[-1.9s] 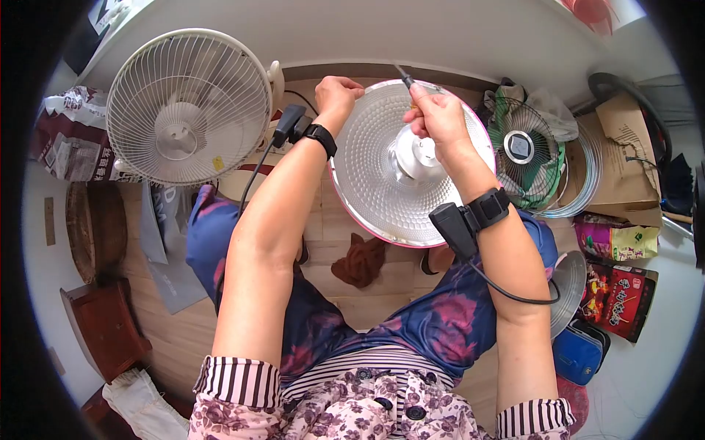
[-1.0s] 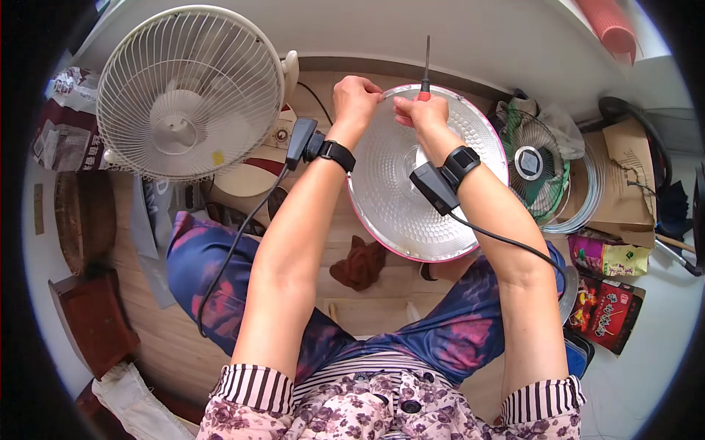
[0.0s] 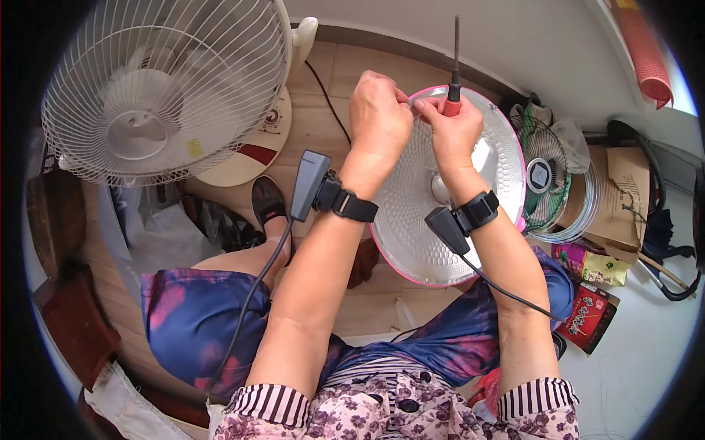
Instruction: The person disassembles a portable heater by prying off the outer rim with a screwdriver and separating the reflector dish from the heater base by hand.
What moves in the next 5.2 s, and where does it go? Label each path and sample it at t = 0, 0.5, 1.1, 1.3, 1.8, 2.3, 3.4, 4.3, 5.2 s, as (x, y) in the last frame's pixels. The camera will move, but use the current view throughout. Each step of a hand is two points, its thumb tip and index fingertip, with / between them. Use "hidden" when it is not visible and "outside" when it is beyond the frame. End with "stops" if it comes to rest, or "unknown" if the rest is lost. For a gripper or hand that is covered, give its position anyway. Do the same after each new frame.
pink portable heater with silver reflector dish: (446, 187) (442, 180) (438, 175) (436, 173) (434, 174) (435, 174) (436, 176) (433, 180) (429, 183)
red-handled screwdriver: (455, 88) (448, 86) (438, 89) (438, 84) (430, 81) (430, 76) (428, 73) (424, 85) (430, 70)
right hand: (418, 100)/(431, 107) (419, 103)/(429, 100) (419, 104)/(438, 94) (418, 104)/(435, 86) (415, 108)/(423, 90) (414, 104)/(420, 89) (410, 101)/(416, 91) (412, 106)/(430, 99) (409, 101)/(426, 98)

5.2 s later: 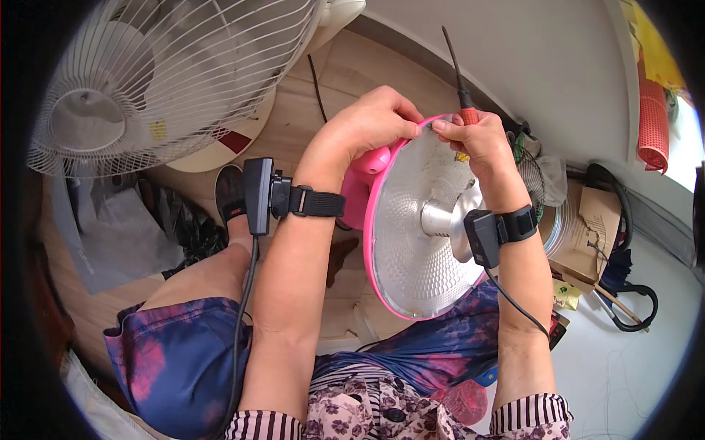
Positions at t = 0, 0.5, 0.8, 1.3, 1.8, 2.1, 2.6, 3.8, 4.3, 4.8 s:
red-handled screwdriver: (465, 97) (460, 94) (455, 100) (448, 107) (448, 106) (448, 105) (441, 100) (440, 100) (436, 100) (428, 94)
left hand: (416, 132)/(419, 126) (417, 131)/(417, 123) (418, 135)/(418, 118) (407, 141)/(417, 119) (400, 146)/(417, 128) (399, 145)/(422, 129) (406, 139)/(411, 110) (403, 139)/(404, 101) (403, 136)/(401, 91) (404, 137)/(393, 83)
right hand: (432, 123)/(451, 125) (431, 122)/(455, 125) (432, 123)/(447, 126) (433, 127)/(448, 115) (432, 128)/(444, 116) (433, 127)/(446, 117) (431, 126)/(443, 113) (432, 128)/(446, 117) (429, 129)/(444, 116) (425, 128)/(435, 114)

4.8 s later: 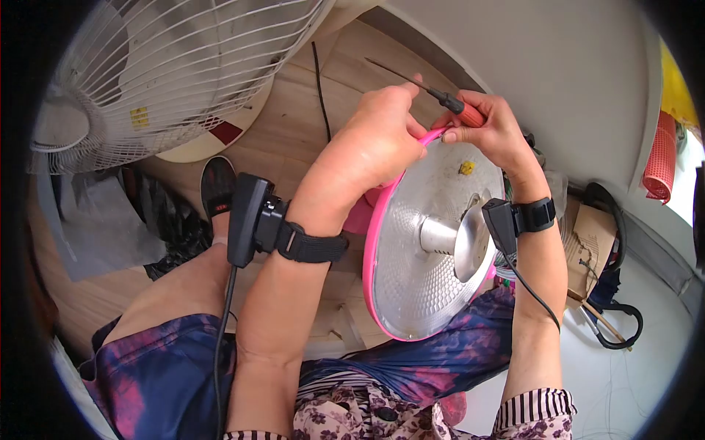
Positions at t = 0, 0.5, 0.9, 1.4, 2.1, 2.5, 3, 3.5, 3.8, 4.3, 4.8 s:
pink portable heater with silver reflector dish: (435, 234) (440, 239) (440, 241) (439, 242) (439, 242) (438, 242) (434, 241) (429, 225) (424, 217) (430, 222) (434, 226)
red-handled screwdriver: (448, 101) (469, 96) (527, 147) (515, 199) (509, 189) (506, 188) (567, 217) (570, 222) (554, 204) (526, 225) (504, 197)
left hand: (418, 147)/(411, 84) (431, 142)/(424, 131) (430, 140)/(422, 131) (436, 140)/(424, 129) (434, 141)/(425, 130) (438, 139)/(426, 127) (442, 141)/(423, 128) (412, 138)/(403, 129) (400, 130)/(390, 121) (395, 146)/(392, 126) (422, 125)/(415, 121)
right hand: (441, 138)/(453, 124) (452, 133)/(477, 126) (526, 162)/(535, 169) (522, 215)/(526, 199) (516, 205)/(520, 191) (513, 203)/(518, 188) (562, 217)/(560, 210) (571, 223)/(565, 217) (550, 218)/(553, 204) (532, 236)/(535, 221) (510, 208)/(513, 192)

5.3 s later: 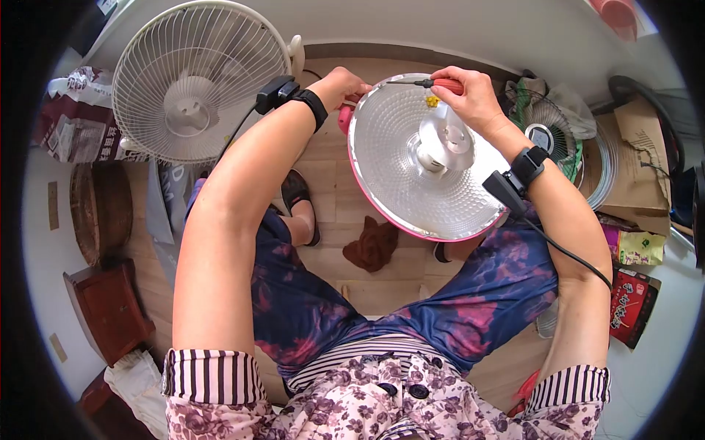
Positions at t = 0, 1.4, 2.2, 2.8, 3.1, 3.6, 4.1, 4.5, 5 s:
pink portable heater with silver reflector dish: (428, 157) (433, 157) (428, 156) (428, 154) (429, 154) (429, 153) (429, 151) (422, 150) (418, 145)
red-handled screwdriver: (425, 82) (417, 79) (421, 80) (421, 75) (417, 76) (417, 74) (421, 78) (452, 53) (603, 132)
left hand: (371, 88)/(371, 92) (379, 86)/(376, 91) (382, 89)/(367, 83) (376, 81)/(366, 84) (376, 80)/(367, 83) (381, 75)/(368, 83) (384, 81)/(376, 83) (376, 80)/(370, 79) (372, 73)/(373, 73)
right hand: (435, 88)/(434, 78) (437, 84)/(434, 70) (437, 87)/(438, 76) (431, 83)/(433, 71) (424, 83)/(436, 75) (425, 81)/(436, 70) (428, 77)/(445, 82) (458, 54)/(473, 62) (606, 134)/(607, 132)

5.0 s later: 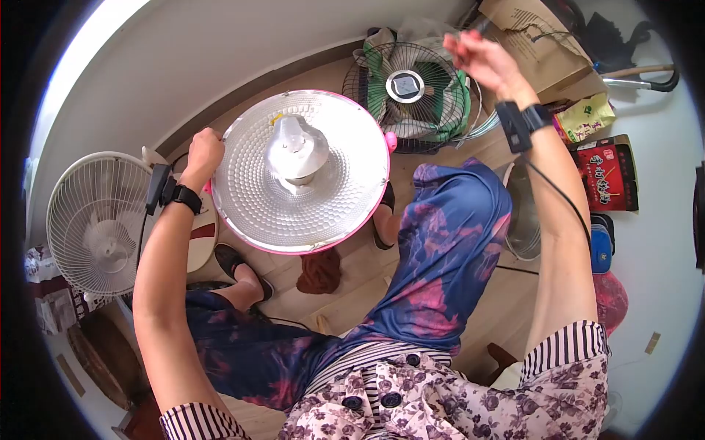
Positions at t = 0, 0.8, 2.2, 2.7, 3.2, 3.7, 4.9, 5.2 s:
red-handled screwdriver: (460, 42) (431, 82) (425, 85) (445, 154) hidden hidden hidden hidden
black wire grille: (404, 90) (404, 90) (404, 90) (404, 90) (404, 90) (404, 90) (420, 43) (431, 16)
left hand: (218, 141)/(221, 139) (217, 139)/(216, 135) (207, 156)/(209, 154) (222, 207)/(215, 183) (217, 189)/(210, 168) (205, 187)/(196, 165) (204, 177)/(193, 158) (208, 182)/(197, 180)
right hand: (465, 41)/(465, 39) (441, 98)/(441, 90) (438, 95)/(434, 68) (434, 156)/(441, 166) (428, 215)/(436, 222) (432, 121)/(436, 120) (472, 73)/(479, 25) (480, 52)/(499, 16)

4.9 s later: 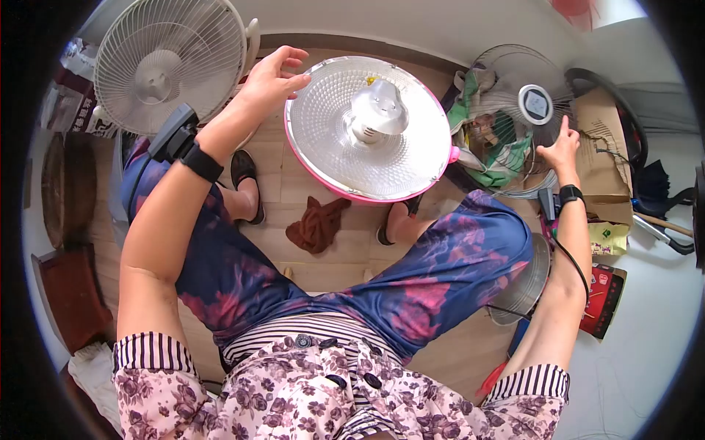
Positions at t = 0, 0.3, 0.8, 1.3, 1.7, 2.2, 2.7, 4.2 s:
pink portable heater with silver reflector dish: (368, 130) (368, 130) (368, 130) (363, 123) (361, 122) (311, 139) (293, 140) (275, 152)
black wire grille: (522, 101) (546, 86) (503, 59) (478, 76) (482, 84) (464, 75) (507, 126) (499, 170)
left hand: (308, 76)/(307, 57) (303, 85)/(292, 78) (316, 149)/(313, 161) (325, 161)/(327, 152) (307, 154)/(313, 139) (252, 126)/(259, 114) (240, 130)/(249, 112) (212, 139)/(215, 131)
right hand: (542, 148)/(567, 115) (560, 134)/(587, 118) (499, 91)/(504, 88) (486, 97)/(493, 79) (499, 100)/(505, 86) (521, 93)/(522, 83) (565, 142)/(558, 137) (532, 157)/(538, 155)

